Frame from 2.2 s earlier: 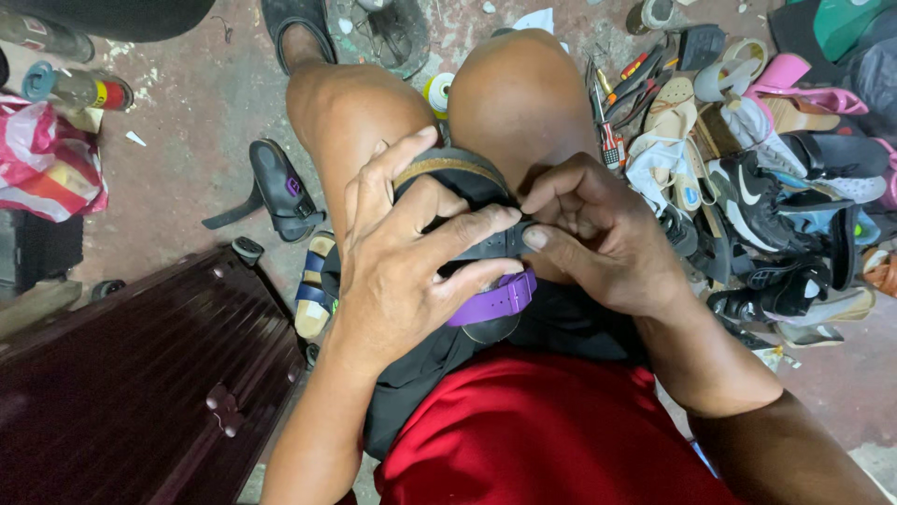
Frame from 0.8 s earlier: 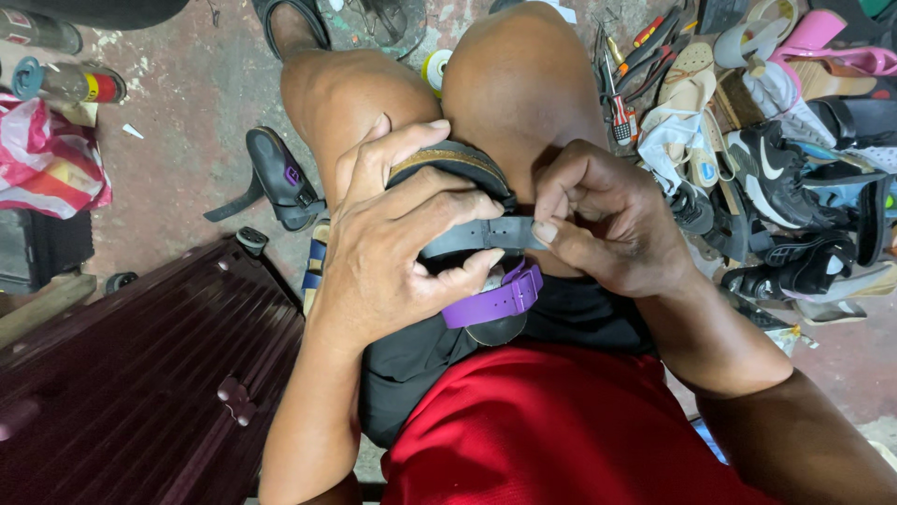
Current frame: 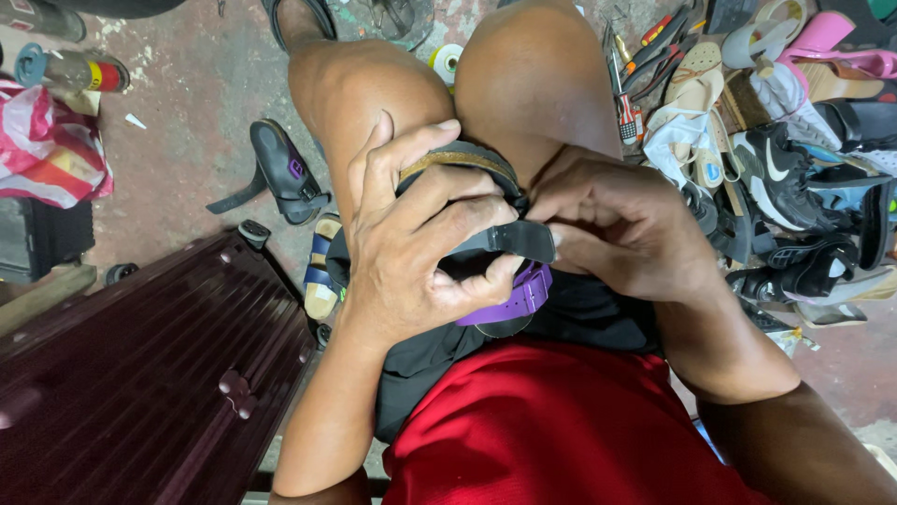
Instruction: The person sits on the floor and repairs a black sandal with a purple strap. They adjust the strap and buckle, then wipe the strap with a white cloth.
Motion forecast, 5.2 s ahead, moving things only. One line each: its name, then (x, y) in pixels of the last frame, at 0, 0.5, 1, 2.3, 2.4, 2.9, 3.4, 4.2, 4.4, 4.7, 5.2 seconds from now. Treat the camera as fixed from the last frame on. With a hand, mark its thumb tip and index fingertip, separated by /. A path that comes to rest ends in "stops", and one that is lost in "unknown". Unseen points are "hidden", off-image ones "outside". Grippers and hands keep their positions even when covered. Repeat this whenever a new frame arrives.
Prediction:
black sandal with purple strap: (479, 241) (478, 240) (474, 243) (504, 273) (508, 276) (524, 298) (529, 309) (487, 305) (475, 306) (458, 309) (450, 313)
left hand: (515, 253)/(502, 213) (512, 255)/(492, 216) (512, 263)/(493, 220) (528, 298)/(532, 248) (527, 306)/(536, 253) (543, 315)/(542, 268) (545, 321)/(547, 278) (477, 312)/(466, 298) (462, 320)/(452, 316) (447, 323)/(427, 323) (440, 322)/(423, 323)
right hand: (546, 237)/(536, 218) (532, 233)/(521, 220) (511, 236)/(517, 207) (526, 275)/(529, 232) (529, 281)/(532, 242) (550, 293)/(548, 287) (570, 291)/(559, 287) (518, 297)/(510, 287) (501, 303)/(500, 295) (487, 307)/(487, 308) (476, 312)/(480, 310)

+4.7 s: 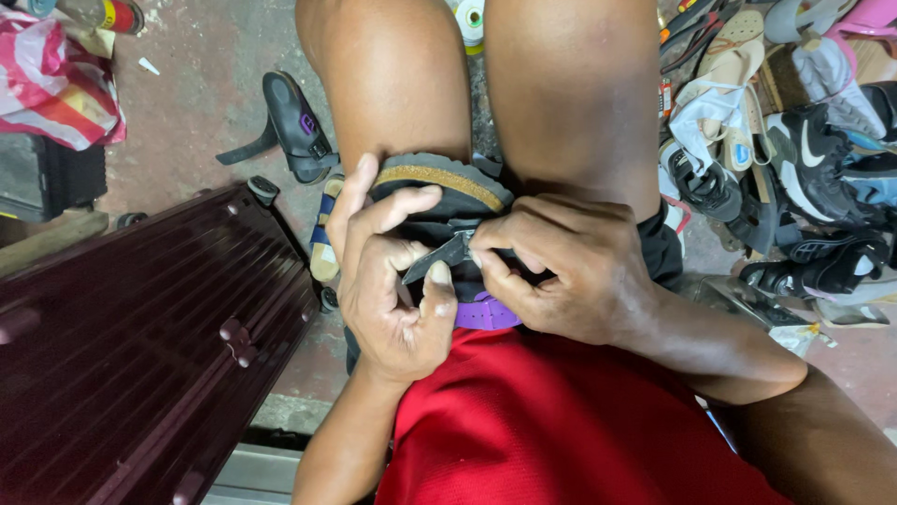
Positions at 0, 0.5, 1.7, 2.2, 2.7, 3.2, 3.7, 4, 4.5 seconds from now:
black sandal with purple strap: (457, 245) (448, 250) (426, 249) (421, 252) (443, 243) (457, 241) (451, 249) (456, 252) (454, 264)
left hand: (444, 256)/(424, 257) (437, 257)/(419, 261) (414, 260)/(420, 253) (442, 271)/(425, 257) (459, 251)/(419, 198) (467, 266)/(428, 238) (469, 274)/(415, 250) (466, 275)/(411, 252) (486, 301)/(430, 248)
right hand: (488, 249)/(488, 246) (476, 253)/(480, 248) (453, 255)/(456, 248) (443, 257)/(448, 248) (489, 237)/(487, 217) (512, 214)/(518, 214) (503, 277)/(492, 193) (524, 243)/(530, 230) (495, 271)/(495, 258)

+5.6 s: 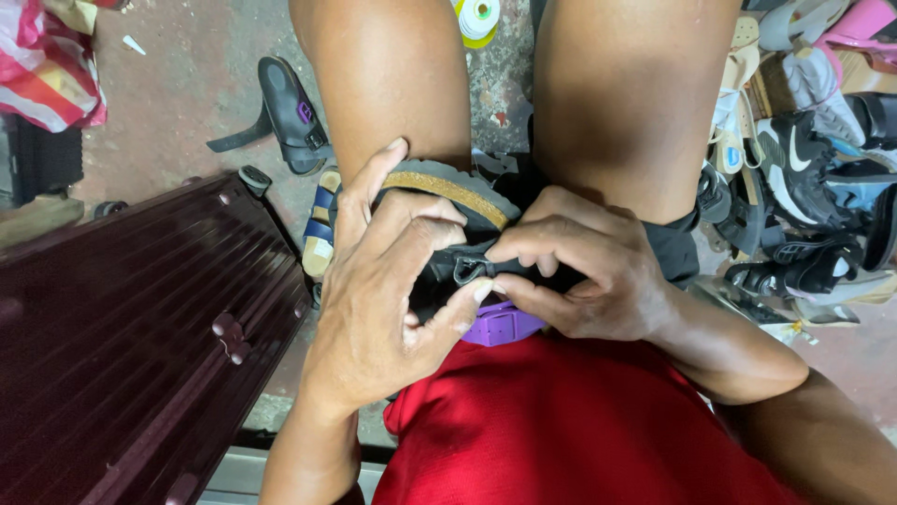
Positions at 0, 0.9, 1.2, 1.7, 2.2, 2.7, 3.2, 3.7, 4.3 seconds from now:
black sandal with purple strap: (465, 252) (459, 257) (456, 256) (465, 237) (473, 154) (470, 96) (510, 40) (524, 36) (496, 65)
left hand: (481, 290)/(462, 239) (471, 283)/(463, 249) (482, 282)/(449, 254) (467, 237)/(446, 225) (475, 228)/(450, 167) (459, 192)/(443, 178) (481, 186)/(489, 185) (530, 168)/(502, 164) (397, 301)/(414, 292)
right hand: (496, 283)/(498, 254) (486, 279)/(489, 256) (486, 289)/(487, 247) (548, 287)/(544, 164) (543, 258)/(534, 158) (532, 218)/(542, 102) (525, 173)/(591, 58) (534, 181)/(589, 68) (561, 185)/(556, 113)

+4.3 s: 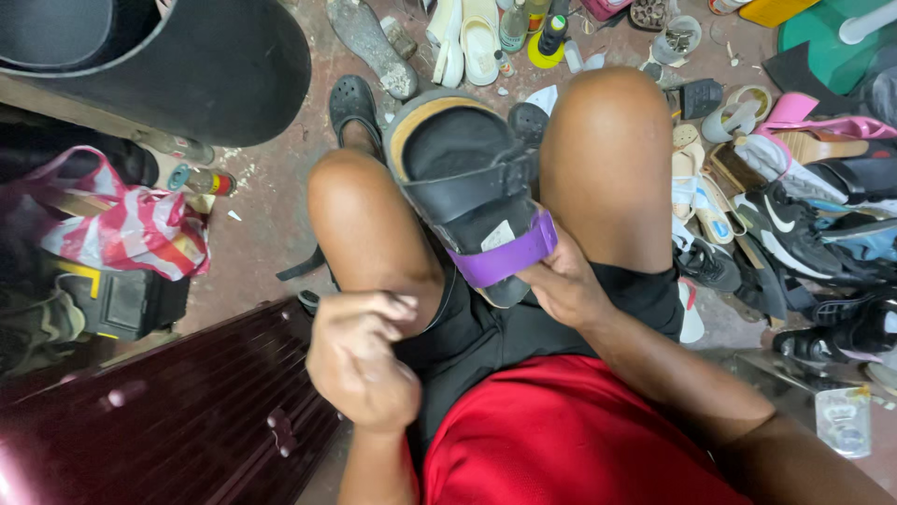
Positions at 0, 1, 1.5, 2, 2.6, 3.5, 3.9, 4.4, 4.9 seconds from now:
black sandal with purple strap: (474, 194) (488, 243) (445, 192) (422, 182) (429, 187) (453, 175) stops
white cloth: hidden hidden hidden hidden (657, 154) (633, 143) (614, 127) (571, 89) (563, 67)
left hand: (374, 322)/(392, 327) (436, 319)/(421, 227) (430, 240)/(395, 178) (435, 206)/(397, 187) (458, 150)/(459, 148) (489, 160)/(495, 166) (513, 190)/(505, 185) (574, 96)/(577, 97) (564, 86)/(560, 74)
right hand: (516, 262)/(506, 216) (543, 191)/(491, 188) (656, 85)/(662, 42) (704, 54)/(649, 48) (588, 132)/(575, 123) (628, 125)/(637, 121) (606, 105)/(604, 109) (558, 82)/(559, 68) (551, 45)/(544, 40)

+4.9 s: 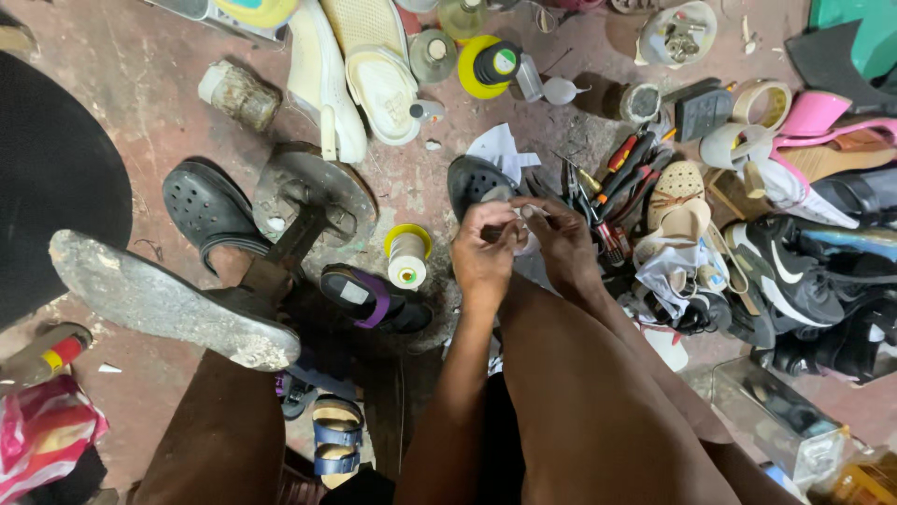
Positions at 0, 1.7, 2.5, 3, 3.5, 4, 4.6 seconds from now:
white cloth: (524, 224) (447, 68) (552, 157) (552, 200) (563, 192) (564, 184) (545, 184)
left hand: (522, 204)/(514, 185) (461, 8)/outside (533, 133)/(529, 123) (574, 178)/(571, 178) (584, 169)/(583, 151) (569, 168)/(567, 163) (473, 68)/outside
right hand: (499, 177)/(484, 162) (423, 72)/(413, 8) (552, 126)/(547, 107) (533, 180)/(535, 164) (554, 140)/(545, 147) (552, 146)/(544, 151) (535, 163)/(532, 156)

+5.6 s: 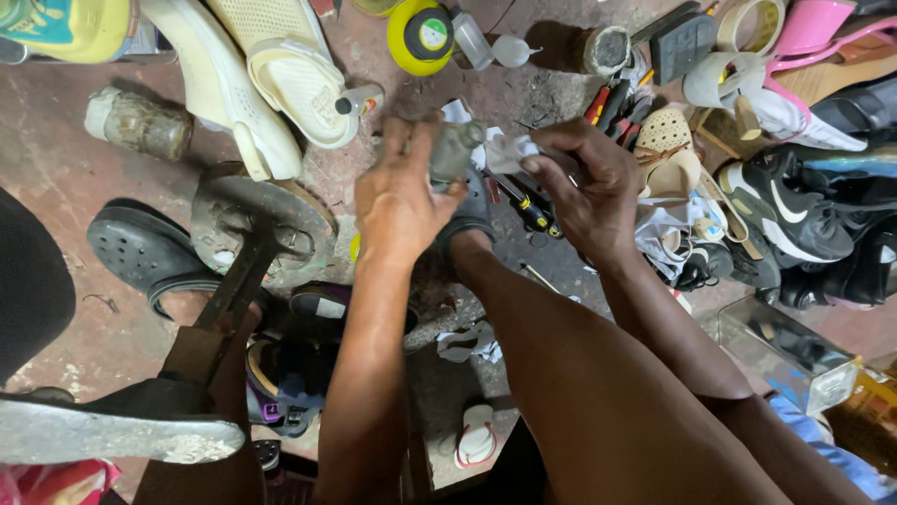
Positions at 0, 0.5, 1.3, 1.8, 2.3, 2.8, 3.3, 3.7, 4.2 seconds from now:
black sandal with purple strap: (329, 304) (329, 304) (329, 304) (329, 304) (329, 304) (364, 367) (373, 428) outside hidden
white cloth: (509, 151) (499, 162) (496, 162) (524, 170) (521, 182) (599, 246) (720, 305) (838, 403) outside
clear glass bottle: (451, 151) (465, 192) (464, 190) (374, 79) (363, 76) stops
left hand: (462, 183)/(442, 105) (468, 234)/(457, 163) (472, 230)/(457, 159) (406, 83)/outside unknown
right hand: (526, 161)/(536, 146) (505, 156)/(504, 144) (501, 154)/(500, 149) (543, 163)/(537, 157) (540, 174)/(535, 169) (613, 222)/(605, 218) (737, 311)/(724, 304) outside/(889, 381) outside

